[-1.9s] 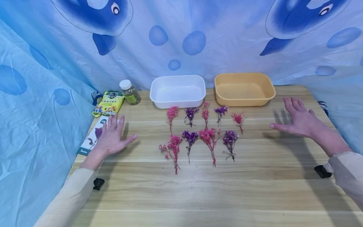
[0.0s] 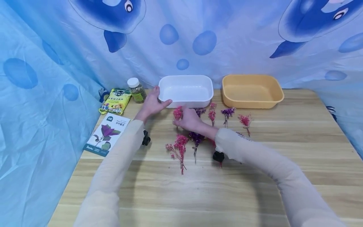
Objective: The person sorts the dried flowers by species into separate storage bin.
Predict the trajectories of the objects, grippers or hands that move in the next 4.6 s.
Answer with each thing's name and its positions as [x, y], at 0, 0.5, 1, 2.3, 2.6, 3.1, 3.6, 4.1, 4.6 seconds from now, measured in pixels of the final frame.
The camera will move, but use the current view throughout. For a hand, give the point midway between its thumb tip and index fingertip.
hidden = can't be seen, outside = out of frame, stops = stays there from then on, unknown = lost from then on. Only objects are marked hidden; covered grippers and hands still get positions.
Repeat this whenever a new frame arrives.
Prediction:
small pink dried flower sprig: [178, 114] [176, 115] [173, 116] [182, 101] [182, 93] [177, 90] [176, 93] [176, 97] [176, 100]
right hand: [173, 117] [170, 119] [172, 122] [187, 103] [187, 95] [182, 91] [181, 94] [179, 97] [186, 93]

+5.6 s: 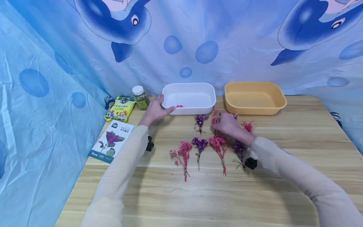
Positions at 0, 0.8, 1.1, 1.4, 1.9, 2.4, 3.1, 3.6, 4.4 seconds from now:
slender pink dried flower sprig: [215, 118] [217, 115] [220, 112] [221, 110] [223, 108] [220, 100] [206, 91] [192, 89] [186, 104]
right hand: [213, 122] [214, 124] [216, 117] [216, 115] [219, 111] [218, 103] [205, 94] [191, 90] [193, 88]

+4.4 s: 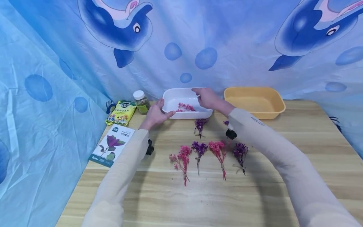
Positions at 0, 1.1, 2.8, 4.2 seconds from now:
short pink dried flower sprig: [247, 131] [247, 131] [247, 131] [242, 118]
right hand: [192, 93] [247, 106] [247, 132] [243, 116]

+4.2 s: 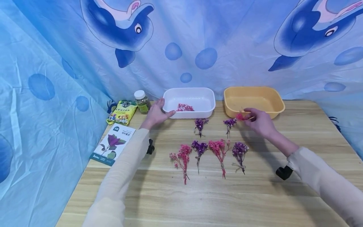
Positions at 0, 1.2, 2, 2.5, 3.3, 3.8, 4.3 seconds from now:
short pink dried flower sprig: [242, 117] [206, 98] [196, 108] stops
right hand: [243, 116] [208, 96] [200, 96] [200, 115] [182, 155] [177, 157] [175, 159]

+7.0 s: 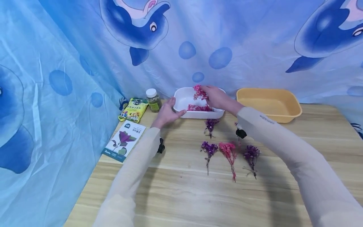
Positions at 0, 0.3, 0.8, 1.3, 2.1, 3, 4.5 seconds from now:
fan-shaped pink dried flower bunch: [229, 153] [229, 153] [229, 153] [229, 153] [229, 153] [228, 151] [235, 138]
right hand: [201, 93] [197, 92] [194, 96] [200, 93] [231, 148] [228, 153] [234, 141]

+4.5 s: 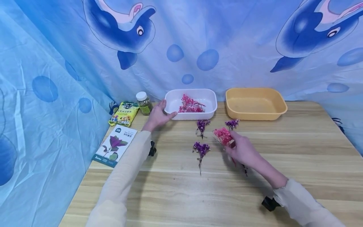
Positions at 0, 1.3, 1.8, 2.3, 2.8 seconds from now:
fan-shaped pink dried flower bunch: [225, 137] [207, 101] [193, 100] [188, 100] [191, 107]
right hand: [223, 140] [207, 103] [195, 101] [189, 101] unknown

